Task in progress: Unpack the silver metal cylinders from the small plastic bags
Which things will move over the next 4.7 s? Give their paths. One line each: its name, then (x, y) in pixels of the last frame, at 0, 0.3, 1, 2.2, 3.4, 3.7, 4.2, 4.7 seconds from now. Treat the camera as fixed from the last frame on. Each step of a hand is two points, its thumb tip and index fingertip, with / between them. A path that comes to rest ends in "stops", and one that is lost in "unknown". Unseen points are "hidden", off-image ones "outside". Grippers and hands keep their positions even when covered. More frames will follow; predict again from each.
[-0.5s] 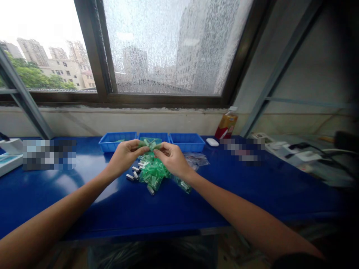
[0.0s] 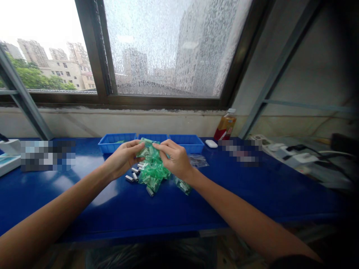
small green plastic bag: (149, 146) (146, 146) (147, 145) (130, 139) hidden hidden hidden hidden
bunch of green plastic bags: (154, 170) (154, 170) (154, 170) (154, 170) (151, 171) (155, 166) (159, 163) (155, 163)
left hand: (145, 142)/(146, 145) (144, 146)/(144, 145) (147, 146)/(146, 143) (128, 143)/(132, 142) (144, 152)/(144, 154) (144, 150)/(149, 153) (150, 174)/(152, 162) (146, 161)/(146, 164)
right hand: (161, 148)/(150, 146) (153, 151)/(149, 153) (156, 145)/(158, 147) (157, 146)/(156, 150) (150, 179)/(148, 164) (156, 162)/(154, 157) (164, 149)/(161, 145) (151, 164)/(152, 156)

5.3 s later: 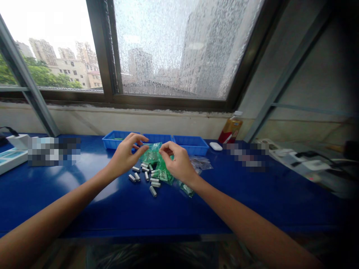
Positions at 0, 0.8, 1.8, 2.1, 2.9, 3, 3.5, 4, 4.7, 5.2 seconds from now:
small green plastic bag: (153, 150) (156, 156) (165, 179) (161, 161) (158, 159) (159, 158) (159, 157) (160, 151) (160, 156) (155, 151)
left hand: (147, 146)/(147, 143) (153, 161)/(154, 150) (163, 180)/(162, 181) (159, 163)/(157, 164) (156, 157)/(155, 158) (156, 157)/(154, 158) (155, 152)/(157, 156) (157, 162)/(163, 158) (151, 158)/(161, 153) (150, 147)/(149, 157)
right hand: (162, 151)/(160, 154) (162, 152)/(159, 149) (169, 179)/(170, 182) (166, 165)/(166, 166) (163, 160)/(162, 157) (162, 162)/(162, 159) (166, 161)/(163, 162) (164, 150)/(164, 160) (163, 151)/(162, 165) (165, 158)/(155, 150)

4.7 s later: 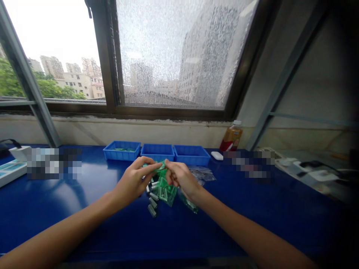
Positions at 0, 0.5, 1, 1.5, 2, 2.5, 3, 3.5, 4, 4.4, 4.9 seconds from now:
small green plastic bag: (160, 167) (156, 162) (122, 149) hidden hidden hidden hidden hidden hidden hidden hidden
small green plastic bag: hidden hidden hidden (149, 166) (152, 153) (161, 160) (157, 164) (158, 169) stops
left hand: (152, 170)/(161, 165) (151, 158)/(150, 168) (129, 149)/(120, 138) (142, 165)/(144, 162) (143, 157)/(144, 150) (154, 168)/(156, 166) (153, 162)/(151, 167) (154, 166)/(156, 168) (155, 165)/(151, 167) (152, 161)/(150, 162) (154, 162)/(153, 164)
right hand: (164, 162)/(163, 178) (166, 170)/(155, 161) (178, 161)/(170, 161) (180, 164)/(172, 162) (162, 165)/(160, 169) (167, 168)/(160, 166) (160, 171)/(158, 164) (157, 176)/(155, 169) (157, 174)/(156, 166) (159, 170)/(162, 167) (158, 174)/(159, 169)

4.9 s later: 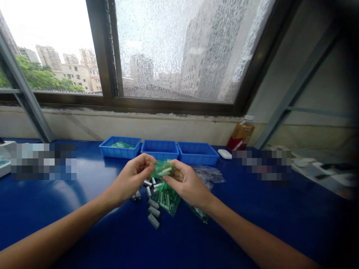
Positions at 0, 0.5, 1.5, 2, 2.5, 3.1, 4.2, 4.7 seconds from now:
small green plastic bag: (163, 170) (161, 167) (161, 165) (162, 168) (163, 167) (125, 135) hidden hidden
small green plastic bag: hidden hidden hidden hidden hidden hidden (169, 166) (164, 173)
left hand: (157, 164)/(156, 166) (163, 167)/(162, 173) (157, 165)/(154, 170) (159, 176)/(159, 159) (154, 162)/(155, 163) (131, 142)/(129, 136) (156, 180)/(159, 175) (161, 177)/(162, 175)
right hand: (162, 178)/(162, 171) (173, 170)/(163, 166) (166, 169)/(166, 169) (166, 171)/(167, 173) (171, 166)/(171, 171) (169, 177)/(163, 177) (179, 160)/(175, 162) (173, 169)/(170, 169)

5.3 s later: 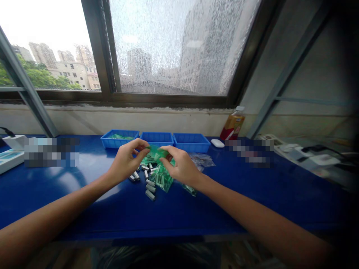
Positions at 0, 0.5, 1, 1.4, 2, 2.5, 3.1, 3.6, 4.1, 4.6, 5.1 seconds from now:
small green plastic bag: (155, 154) (160, 151) (160, 151) (158, 154) (163, 153) (156, 158) (153, 148) (161, 153) (157, 150) (152, 149) (156, 149)
left hand: (149, 151)/(149, 151) (152, 150)/(155, 146) (153, 154)/(154, 143) (152, 154)/(154, 142) (149, 143)/(155, 158) (150, 159)/(153, 157) (146, 142)/(153, 154) (150, 154)/(156, 150) (148, 144)/(153, 155) (151, 151)/(149, 155) (157, 156)/(160, 162)
right hand: (162, 159)/(158, 154) (171, 152)/(165, 151) (166, 157)/(164, 147) (164, 152)/(164, 143) (171, 149)/(170, 150) (163, 150)/(163, 166) (164, 157)/(154, 147) (162, 151)/(156, 152) (162, 155)/(152, 147) (161, 155)/(151, 144) (163, 153)/(157, 154)

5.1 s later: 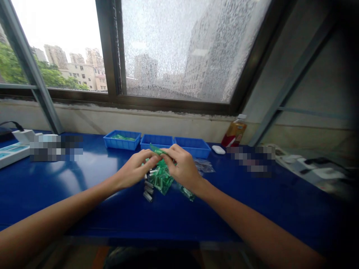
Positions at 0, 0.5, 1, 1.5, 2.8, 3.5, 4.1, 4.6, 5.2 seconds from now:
small green plastic bag: (156, 151) (131, 124) hidden hidden hidden hidden hidden hidden hidden
small green plastic bag: hidden hidden hidden hidden hidden hidden (158, 156) (157, 153) (164, 147)
bunch of green plastic bags: (161, 177) (161, 177) (161, 177) (161, 177) (162, 176) (163, 179) (165, 183) stops
left hand: (157, 158)/(160, 164) (130, 130)/(129, 132) (155, 160)/(157, 156) (157, 169)/(162, 163) (154, 163)/(160, 153) (150, 158)/(149, 160) (153, 151)/(149, 153) (155, 153)/(152, 158) (153, 147)/(153, 165)
right hand: (163, 155)/(157, 157) (158, 166)/(154, 157) (167, 162)/(166, 156) (166, 160)/(169, 161) (165, 170)/(162, 159) (165, 169)/(161, 155) (164, 159)/(162, 158) (162, 163)/(160, 155) (170, 151)/(171, 153)

